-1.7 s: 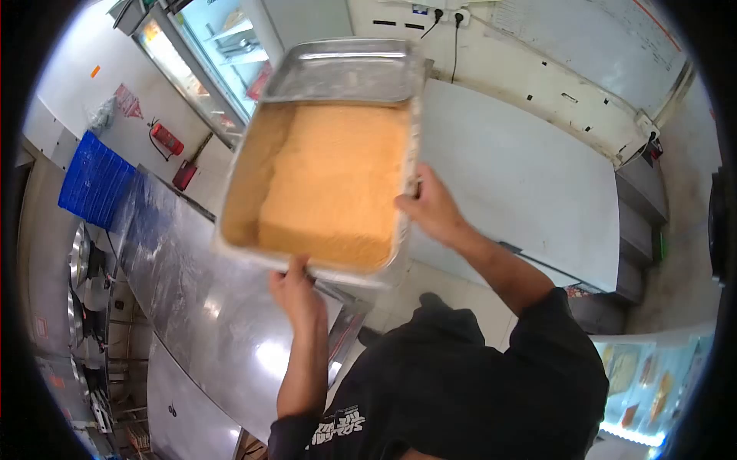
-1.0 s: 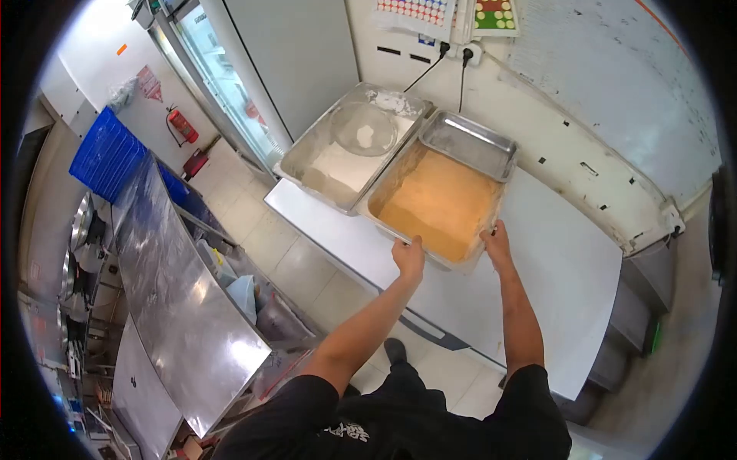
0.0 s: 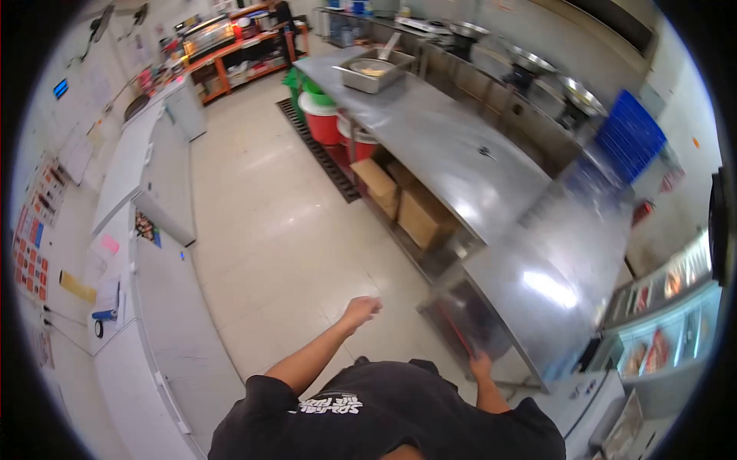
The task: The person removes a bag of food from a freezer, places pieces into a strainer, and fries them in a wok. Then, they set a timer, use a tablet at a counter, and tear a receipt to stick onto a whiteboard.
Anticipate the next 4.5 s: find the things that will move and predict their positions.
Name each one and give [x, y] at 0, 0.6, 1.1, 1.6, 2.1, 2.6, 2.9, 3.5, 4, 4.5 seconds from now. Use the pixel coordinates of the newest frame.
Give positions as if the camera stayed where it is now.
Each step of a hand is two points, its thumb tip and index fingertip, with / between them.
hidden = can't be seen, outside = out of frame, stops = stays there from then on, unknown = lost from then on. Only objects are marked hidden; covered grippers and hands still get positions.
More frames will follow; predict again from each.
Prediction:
left hand: [379, 298]/[381, 303] [240, 232]/[234, 240] [226, 162]/[223, 169] [240, 77]/[239, 79] [228, 86]/[225, 89] [293, 36]/[293, 37] [308, 33]/[308, 34] [346, 24]/[347, 26] [369, 33]/[371, 35] [399, 35]/[399, 38]
right hand: [471, 360]/[475, 361] [357, 199]/[362, 202] [286, 91]/[287, 93] [275, 72]/[276, 74] [285, 48]/[285, 49] [304, 38]/[303, 39] [319, 29]/[319, 30] [347, 18]/[348, 20] [361, 18]/[362, 21] [384, 25]/[386, 32]

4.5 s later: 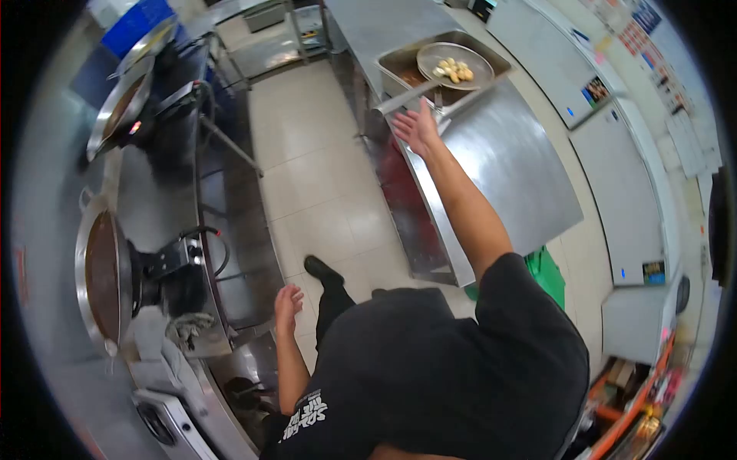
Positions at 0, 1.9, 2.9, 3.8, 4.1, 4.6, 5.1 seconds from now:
long-handled mesh strainer with food pieces: [454, 67] [419, 56] outside [120, 100] [122, 103] stops
left hand: [291, 285]/[295, 284] [235, 152]/[243, 151] [237, 98]/[240, 99] [201, 82]/[208, 84] [196, 83]/[202, 83] [196, 87]/[203, 88] [195, 91]/[197, 88]
right hand: [421, 99]/[407, 111] [406, 83]/[406, 92] outside [147, 52]/[150, 56] [150, 53]/[154, 57] [157, 41]/[161, 49] [257, 35]/[262, 37]

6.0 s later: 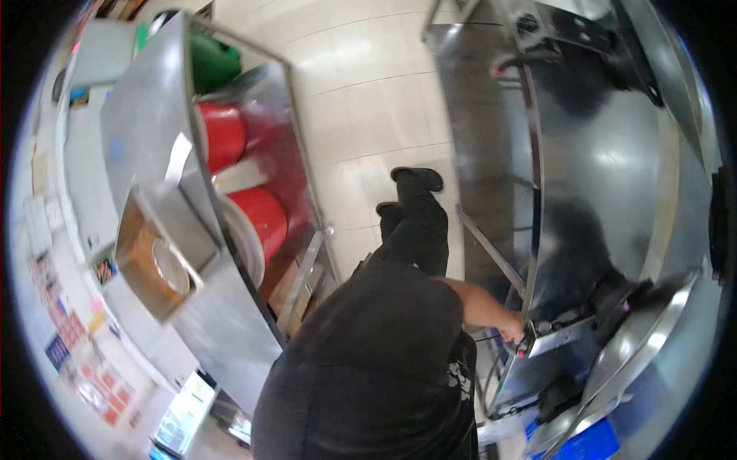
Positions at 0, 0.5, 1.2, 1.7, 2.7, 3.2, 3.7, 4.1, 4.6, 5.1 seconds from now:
long white printed receipt strip: [179, 159] [179, 159] [175, 139] outside hidden hidden hidden hidden hidden hidden
left hand: [517, 340]/[511, 337] [194, 143]/[189, 141] [173, 129]/[163, 123] unknown
right hand: [451, 347]/[448, 349] [464, 257]/[463, 260] [267, 39]/[273, 44] unknown

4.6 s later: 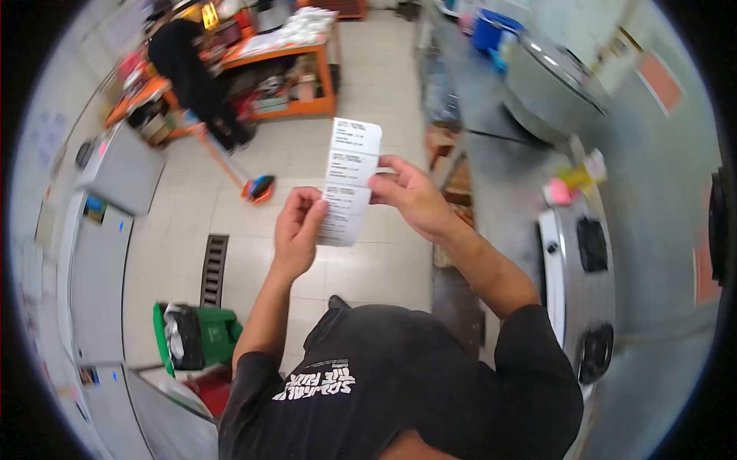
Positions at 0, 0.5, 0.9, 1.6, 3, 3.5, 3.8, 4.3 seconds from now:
long white printed receipt strip: [349, 182] [204, 192] [142, 169] [97, 216] [51, 306] stops
left hand: [322, 202]/[322, 199] [163, 186]/[167, 184] [122, 158]/[125, 160] [80, 210]/[82, 209] [40, 303]/[42, 303] [44, 303]/[46, 305] unknown
right hand: [374, 176]/[364, 166] [182, 174]/[183, 171] [132, 147]/[128, 135] [76, 203]/[74, 200] [41, 280]/[43, 281] [37, 279]/[37, 278] unknown

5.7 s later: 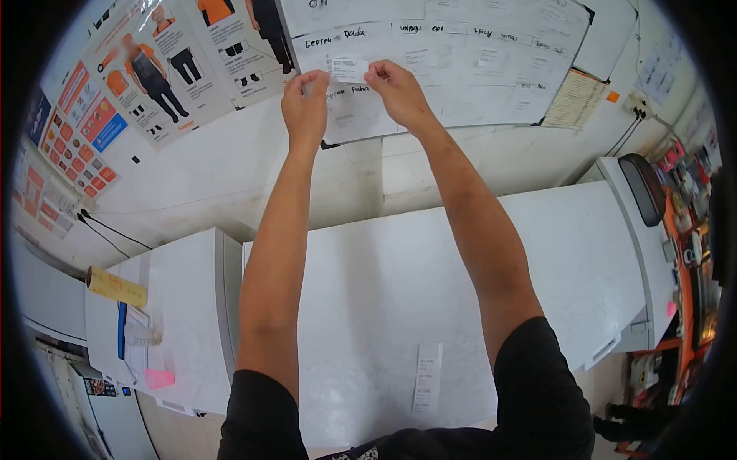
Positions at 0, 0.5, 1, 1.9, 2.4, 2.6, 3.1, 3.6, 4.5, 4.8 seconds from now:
long white printed receipt strip: [427, 377] [427, 377] [427, 377] [427, 377] [427, 377] [427, 377] [427, 377] [427, 377] [434, 358] [431, 366]
left hand: [323, 75]/[324, 78] [333, 75]/[329, 76] [341, 69]/[334, 70] [342, 70]/[334, 71] [340, 70]/[334, 70] [341, 70]/[333, 70] [342, 70]/[334, 71] [337, 164]/[322, 153] [427, 358]/[428, 362] [435, 372]/[436, 373]
right hand: [367, 75]/[370, 76] [368, 73]/[370, 75] [375, 69]/[378, 72] [374, 67]/[377, 71] [373, 66]/[377, 71] [372, 66]/[376, 71] [373, 67]/[381, 72] [396, 136]/[406, 131] [436, 376]/[444, 365] [439, 380]/[445, 373]

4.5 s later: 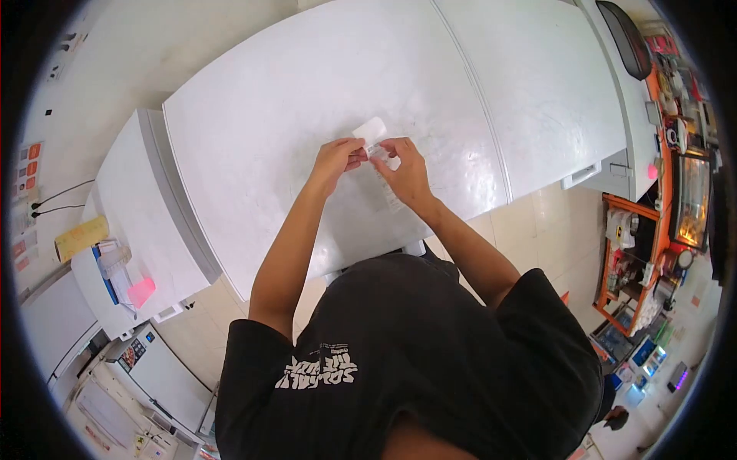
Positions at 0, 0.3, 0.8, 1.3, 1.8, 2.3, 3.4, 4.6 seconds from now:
long white printed receipt strip: [374, 144] [366, 146] [359, 161] [352, 160] [352, 141] [349, 145] [351, 136] [351, 136]
small white receipt slip: hidden hidden hidden hidden hidden hidden [319, 34] outside
left hand: [360, 139]/[365, 146] [365, 147]/[371, 152] [363, 147]/[368, 150] [357, 146]/[360, 151] [354, 146]/[359, 149] [354, 148]/[358, 158] [303, 49]/[294, 51] outside
right hand: [376, 161]/[383, 145] [373, 157]/[381, 150] [381, 143]/[375, 145] [374, 144]/[367, 147] [365, 151]/[364, 146] [373, 144]/[364, 144] [341, 36]/[341, 38] outside

